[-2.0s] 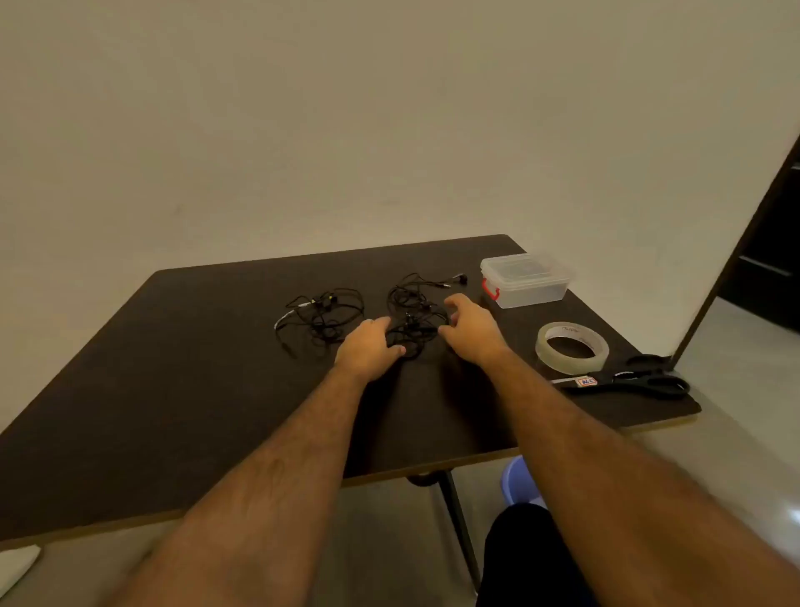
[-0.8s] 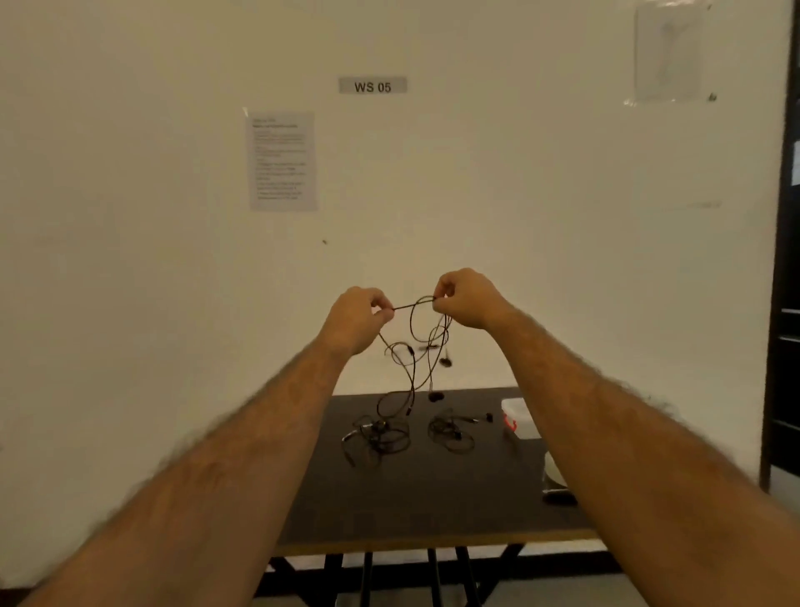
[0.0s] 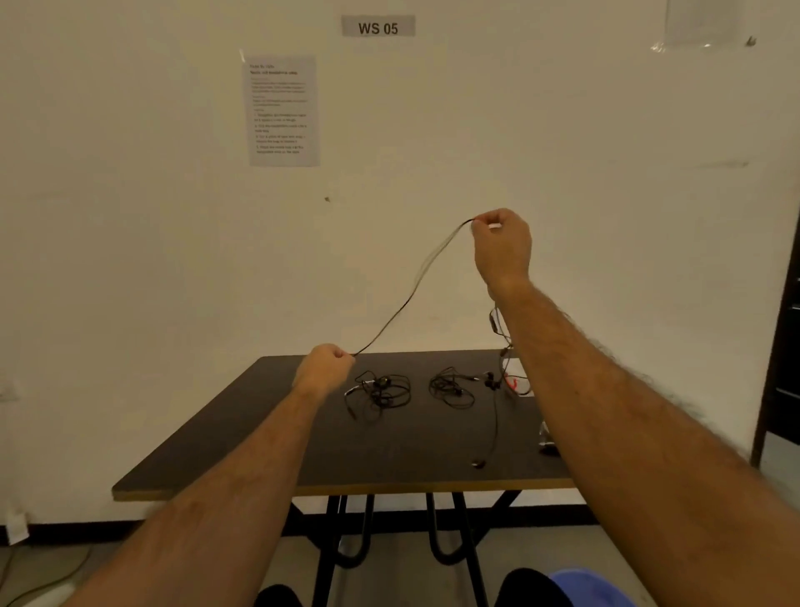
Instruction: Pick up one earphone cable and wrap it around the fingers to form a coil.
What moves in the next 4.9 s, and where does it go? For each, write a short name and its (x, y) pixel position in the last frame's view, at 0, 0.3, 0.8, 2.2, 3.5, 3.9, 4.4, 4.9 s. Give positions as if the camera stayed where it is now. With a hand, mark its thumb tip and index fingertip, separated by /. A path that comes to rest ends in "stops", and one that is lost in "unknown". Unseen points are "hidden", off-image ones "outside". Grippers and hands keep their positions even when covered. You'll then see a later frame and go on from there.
black wired earphones: (472, 221) (451, 236) (445, 319) (509, 457) (459, 501) (416, 540) (422, 524) (450, 466)
left hand: (351, 356)/(352, 365) (378, 392)/(380, 378) (416, 279)/(418, 278) (418, 431)/(431, 460) (439, 396)/(448, 432) (404, 404)/(423, 419) (418, 444)/(438, 451) (439, 440)/(451, 495)
right hand: (479, 224)/(473, 223) (441, 244)/(438, 245) (426, 267)/(424, 262) (491, 370)/(487, 373) (430, 421)/(424, 425) (406, 549)/(398, 562) (429, 541)/(419, 549) (453, 462)/(441, 457)

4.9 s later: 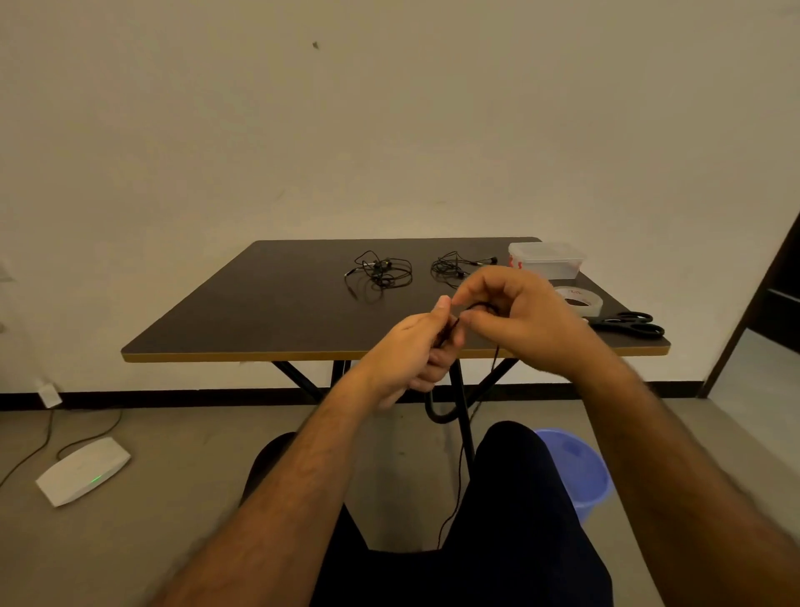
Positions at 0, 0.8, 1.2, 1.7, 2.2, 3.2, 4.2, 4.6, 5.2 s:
black wired earphones: (460, 318) (427, 347) (422, 344) (435, 302) (449, 292) (426, 299) (417, 288) (416, 306) (456, 300)
left hand: (449, 294)/(459, 345) (434, 259)/(445, 280) (421, 261)/(442, 282) (430, 274)/(440, 304) (436, 242)/(445, 278) (419, 246)/(431, 277) (409, 201)/(430, 230) (414, 227)/(428, 257) (460, 276)/(437, 309)
right hand: (463, 315)/(452, 307) (421, 365)/(411, 378) (435, 379)/(419, 377) (453, 295)/(439, 295) (437, 250)/(432, 251) (453, 294)/(448, 299) (420, 339)/(402, 337) (433, 348)/(420, 339) (475, 302)/(477, 293)

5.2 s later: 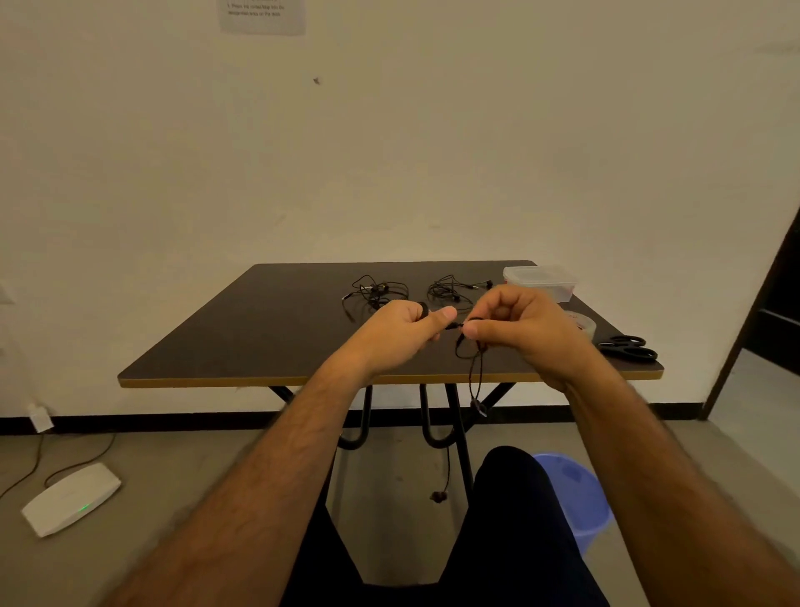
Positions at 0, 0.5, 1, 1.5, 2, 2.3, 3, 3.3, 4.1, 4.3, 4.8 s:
black wired earphones: (450, 328) (439, 322) (447, 311) (437, 300) (427, 311) (421, 308) (416, 305) (416, 303) (408, 294) (409, 296) (419, 305)
left hand: (453, 305)/(432, 337) (429, 283)/(406, 312) (459, 279)/(438, 300) (454, 264)/(439, 281) (433, 257)/(429, 280) (418, 249)/(417, 283) (409, 247)/(410, 279) (409, 246)/(414, 279) (397, 252)/(401, 273) (402, 257)/(402, 274) (415, 262)/(410, 279)
right hand: (468, 331)/(470, 322) (476, 305)/(465, 290) (485, 271)/(485, 266) (439, 323)/(445, 336) (428, 334)/(445, 305) (437, 328)/(443, 319) (438, 356)/(431, 350) (454, 353)/(440, 323) (429, 356)/(437, 374) (456, 316)/(456, 333) (466, 306)/(465, 296)

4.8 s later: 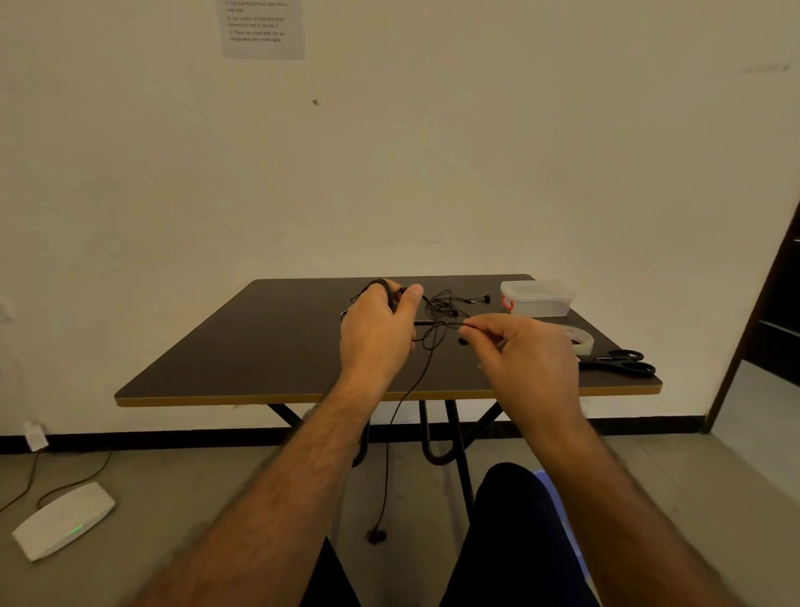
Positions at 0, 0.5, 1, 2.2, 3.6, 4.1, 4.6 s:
black wired earphones: (416, 323) (420, 327) (420, 330) (418, 341) (401, 323) (404, 326) (425, 329)
left hand: (412, 281)/(407, 297) (416, 282)/(412, 297) (417, 284)/(410, 300) (420, 300)/(411, 313) (394, 284)/(393, 299) (398, 285)/(397, 301) (441, 301)/(439, 324)
right hand: (463, 325)/(461, 314) (459, 337)/(468, 320) (452, 350)/(447, 353) (447, 350)/(448, 349) (466, 345)/(447, 344) (432, 405)/(430, 417) (436, 328)/(434, 335)

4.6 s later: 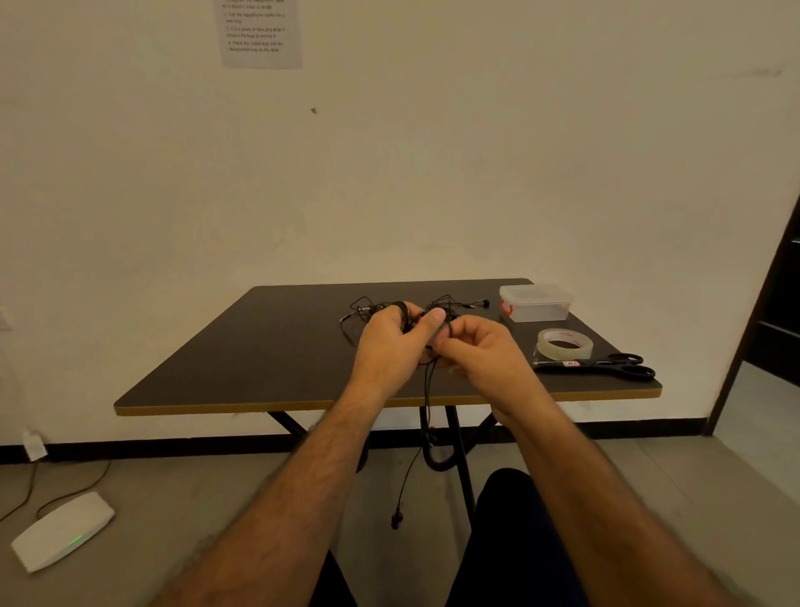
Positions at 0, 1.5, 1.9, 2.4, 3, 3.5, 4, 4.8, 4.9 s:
black wired earphones: (422, 335) (424, 339) (435, 349) (438, 355) (436, 344) (432, 336) (437, 350) (426, 324) (421, 321)
left hand: (438, 308)/(437, 330) (434, 326)/(436, 321) (449, 339)/(452, 338) (457, 351)/(457, 347) (454, 344)/(458, 341) (451, 334)/(453, 331) (461, 340)/(466, 365) (427, 282)/(442, 289) (417, 278)/(436, 286)
right hand: (433, 335)/(432, 342) (448, 343)/(446, 336) (476, 331)/(482, 343) (482, 317)/(488, 325) (469, 359)/(466, 366) (453, 338)/(428, 322) (452, 317)/(447, 316) (424, 354)/(416, 376) (427, 359)/(410, 378)

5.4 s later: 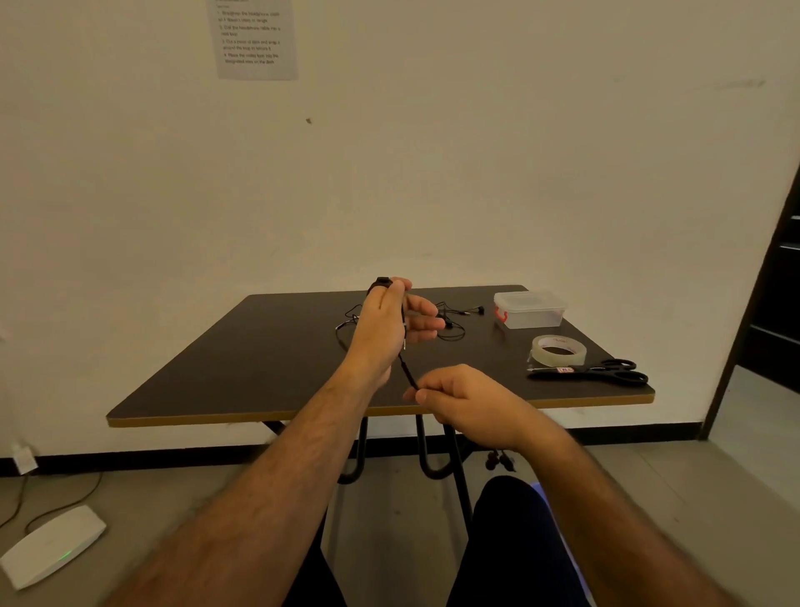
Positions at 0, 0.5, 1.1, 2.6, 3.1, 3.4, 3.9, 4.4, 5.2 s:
black wired earphones: (400, 319) (426, 338) (449, 332) (403, 321) (394, 335) (394, 343) (407, 345) (423, 338) (432, 352)
left hand: (397, 280)/(414, 286) (431, 312)/(443, 341) (458, 303)/(454, 337) (382, 269)/(405, 295) (396, 282)/(388, 317) (394, 290)/(382, 329) (409, 304)/(397, 332) (421, 305)/(421, 326) (427, 342)/(426, 353)
right hand: (416, 390)/(402, 401) (441, 341)/(441, 351) (453, 298)/(446, 305) (412, 347)/(422, 342) (420, 318)/(404, 330) (408, 337)/(402, 340) (419, 335)/(412, 343) (432, 329)/(427, 331) (441, 344)/(442, 344)

